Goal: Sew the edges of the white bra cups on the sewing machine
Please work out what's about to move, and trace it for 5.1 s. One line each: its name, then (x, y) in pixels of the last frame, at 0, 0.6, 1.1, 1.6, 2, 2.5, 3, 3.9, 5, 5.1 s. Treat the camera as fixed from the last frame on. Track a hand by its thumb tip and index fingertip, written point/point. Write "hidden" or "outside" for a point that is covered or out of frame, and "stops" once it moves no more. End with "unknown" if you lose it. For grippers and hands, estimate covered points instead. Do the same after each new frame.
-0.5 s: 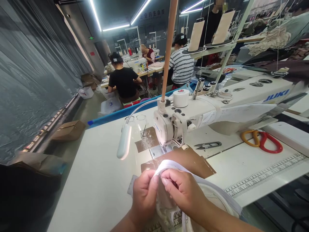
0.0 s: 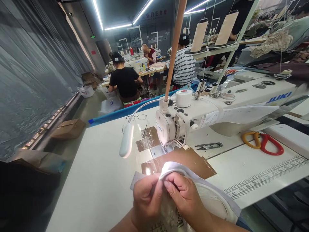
white lace bra: (176, 205) (175, 205) (175, 209) (178, 211) (180, 211) (180, 214) (180, 216) (180, 221) stops
hand needle with white thread: hidden hidden hidden hidden hidden hidden (168, 175) hidden (180, 171) (192, 173)
left hand: (161, 185)/(167, 178) (161, 187)/(169, 182) (162, 191)/(167, 180) (161, 191)/(168, 179) (161, 188)/(169, 181) (162, 186)/(166, 191) (164, 184)/(164, 192) (168, 190)/(167, 197) (169, 190)/(168, 198) (166, 185)/(166, 192)
right hand: (166, 180)/(164, 189) (168, 184)/(172, 196) (171, 187)/(165, 192) (168, 183)/(169, 190) (173, 182)/(173, 182) (167, 179)/(170, 191) (170, 171)/(171, 178) (170, 178)/(179, 187) (186, 162)/(188, 170) (194, 164)/(196, 170)

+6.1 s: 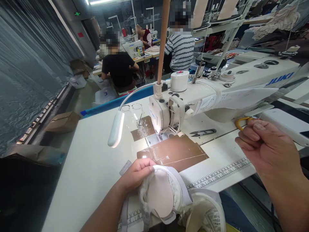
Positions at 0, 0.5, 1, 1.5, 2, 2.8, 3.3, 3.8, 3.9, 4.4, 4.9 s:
white lace bra: (171, 198) (173, 196) (171, 188) (174, 186) (175, 187) (175, 188) (174, 190) (172, 193) (172, 194) (170, 190) (163, 190)
hand needle with white thread: (250, 124) (186, 157) hidden hidden hidden hidden hidden hidden hidden hidden (175, 175)
left hand: (155, 166)/(156, 173) (154, 164)/(154, 170) (143, 159)/(138, 169) (146, 164)/(152, 161) (161, 157)/(159, 155) (161, 158)/(159, 157) (161, 160)/(159, 158) (148, 177)/(151, 166) (154, 178)/(158, 172) (152, 182)/(156, 177) (150, 186)/(154, 179)
right hand: (247, 125)/(251, 126) (185, 157)/(184, 157) (168, 156)/(174, 165) (170, 153)/(180, 161) (168, 155)/(179, 163) (168, 156)/(176, 164) (169, 164)/(176, 172) (171, 171)/(173, 177) (171, 174)/(173, 178) (186, 168)/(178, 170) (177, 182)/(170, 185)

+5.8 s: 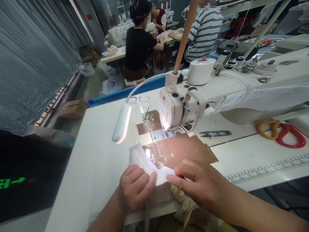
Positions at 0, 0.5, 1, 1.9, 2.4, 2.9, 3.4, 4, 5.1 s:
white lace bra: (165, 189) (165, 191) (167, 203) (165, 197) (167, 197) stops
left hand: (153, 182)/(157, 175) (153, 181)/(159, 174) (162, 168)/(161, 178) (159, 168)/(166, 172) (161, 169)/(164, 176) (162, 170)/(162, 179) stops
right hand: (180, 176)/(176, 183) (182, 177)/(174, 181) (177, 162)/(180, 171) (169, 167)/(169, 172) (169, 168)/(167, 173) (169, 171)/(168, 176) (171, 171)/(169, 178) (173, 173)/(168, 179) (171, 174)/(168, 179)

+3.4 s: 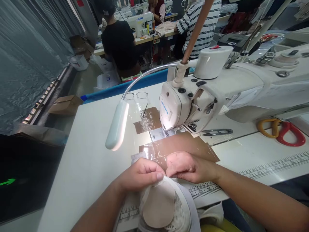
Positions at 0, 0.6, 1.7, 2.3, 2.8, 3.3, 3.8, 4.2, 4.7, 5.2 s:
white lace bra: (169, 206) (169, 206) (170, 208) (170, 207) (171, 208) (170, 207) (173, 203) (178, 203) (176, 201) (179, 207)
left hand: (164, 174)/(164, 184) (164, 174)/(164, 184) (164, 176)/(164, 186) (164, 175)/(165, 185) (164, 177)/(164, 185) (164, 175)/(164, 183) (162, 168)/(161, 176) (162, 166)/(159, 174) (155, 155)/(153, 166) (159, 161)/(158, 170)
right hand: (173, 175)/(170, 183) (175, 177)/(170, 183) (173, 179)/(170, 183) (172, 178)/(174, 184) (174, 180)/(171, 185) (172, 178)/(173, 183) (170, 168)/(168, 174) (169, 165)/(165, 169) (176, 170)/(170, 169) (177, 177)/(173, 181)

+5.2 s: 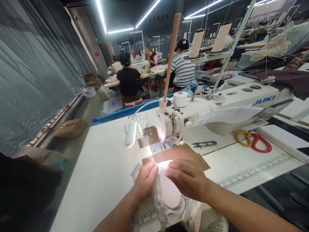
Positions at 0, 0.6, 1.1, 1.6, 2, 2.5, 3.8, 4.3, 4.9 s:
white lace bra: (176, 198) (178, 198) (178, 186) (177, 187) (172, 190) (172, 190) (173, 194) stops
left hand: (159, 166)/(159, 175) (159, 165)/(158, 176) (153, 159)/(154, 169) (153, 161)/(155, 169) (154, 162)/(157, 173) (155, 162)/(157, 173) (161, 179)/(168, 177) (162, 181)/(167, 174) (159, 183)/(164, 175)

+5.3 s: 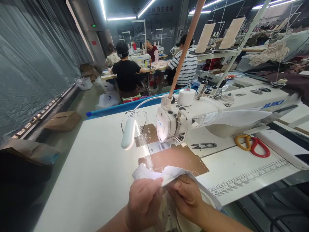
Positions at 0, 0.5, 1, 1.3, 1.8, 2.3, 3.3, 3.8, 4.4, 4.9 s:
white lace bra: (172, 202) (171, 206) (170, 205) (171, 204) (172, 204) (173, 205) (176, 195) (176, 195) (181, 219) (170, 211)
left hand: (158, 189)/(164, 181) (158, 189)/(164, 180) (159, 191)/(163, 182) (157, 189)/(163, 180) (155, 189)/(161, 179) (157, 186)/(161, 179) (160, 183)/(164, 174) (158, 179)/(164, 171) (161, 194)/(165, 200) (155, 172)/(157, 176)
right hand: (170, 187)/(160, 187) (171, 184)/(166, 191) (169, 183)/(166, 192) (168, 182)/(163, 189) (170, 184)/(158, 187) (170, 181)/(163, 187) (163, 171)/(166, 181) (169, 172)/(180, 174) (165, 189)/(169, 198) (176, 156)/(175, 163)

